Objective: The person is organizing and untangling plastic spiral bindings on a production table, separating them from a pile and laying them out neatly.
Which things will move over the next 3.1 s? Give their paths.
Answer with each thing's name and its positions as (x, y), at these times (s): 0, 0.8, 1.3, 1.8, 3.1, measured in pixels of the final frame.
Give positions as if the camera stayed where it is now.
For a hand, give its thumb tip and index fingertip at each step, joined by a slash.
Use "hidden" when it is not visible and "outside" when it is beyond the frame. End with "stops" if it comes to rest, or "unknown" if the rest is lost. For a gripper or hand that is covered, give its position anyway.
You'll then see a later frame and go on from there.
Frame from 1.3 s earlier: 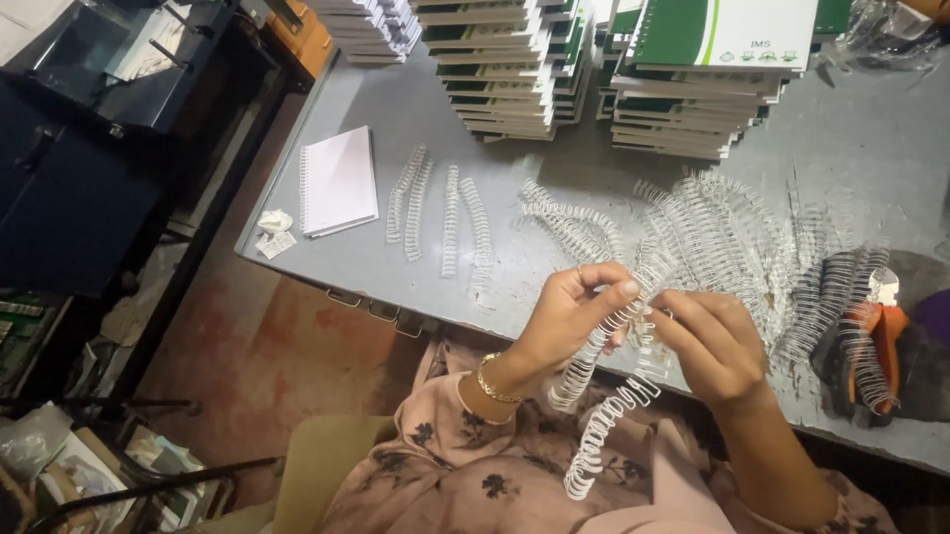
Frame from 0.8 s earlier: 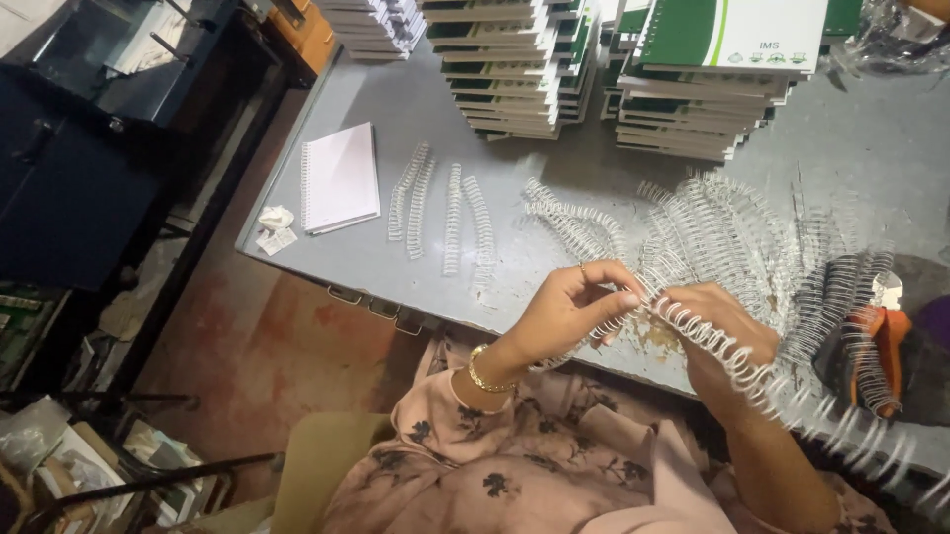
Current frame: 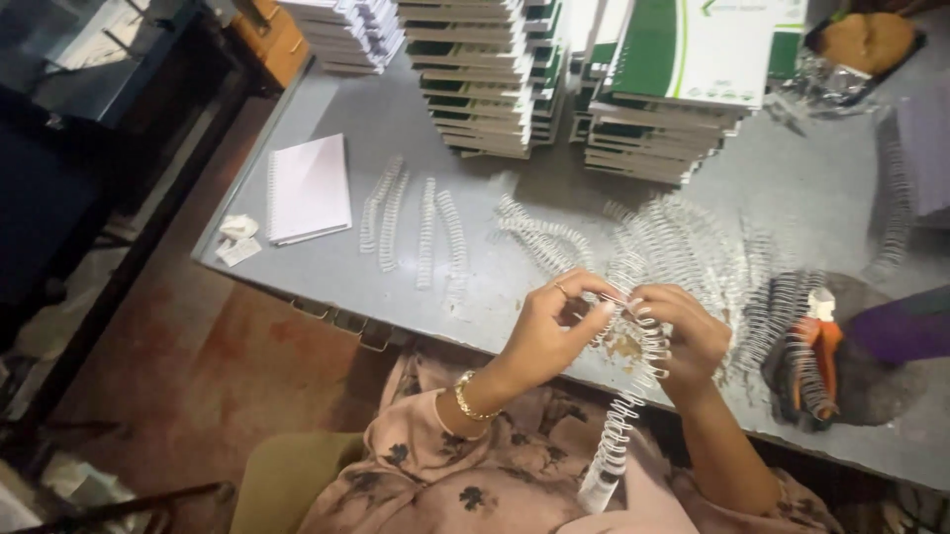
white spiral binding coil: (606, 323) (572, 352) (544, 307) (513, 290) (493, 245)
white spiral binding coil: (628, 403) (667, 414) hidden hidden hidden
left hand: (612, 305)/(616, 294) (619, 300)/(619, 282) (519, 242)/(515, 232) (489, 226)/(494, 233) (496, 249)/(473, 210)
right hand: (619, 331)/(628, 317) (624, 311)/(629, 310) (638, 290)/(661, 257) (721, 271)/(708, 261) outside/(935, 42)

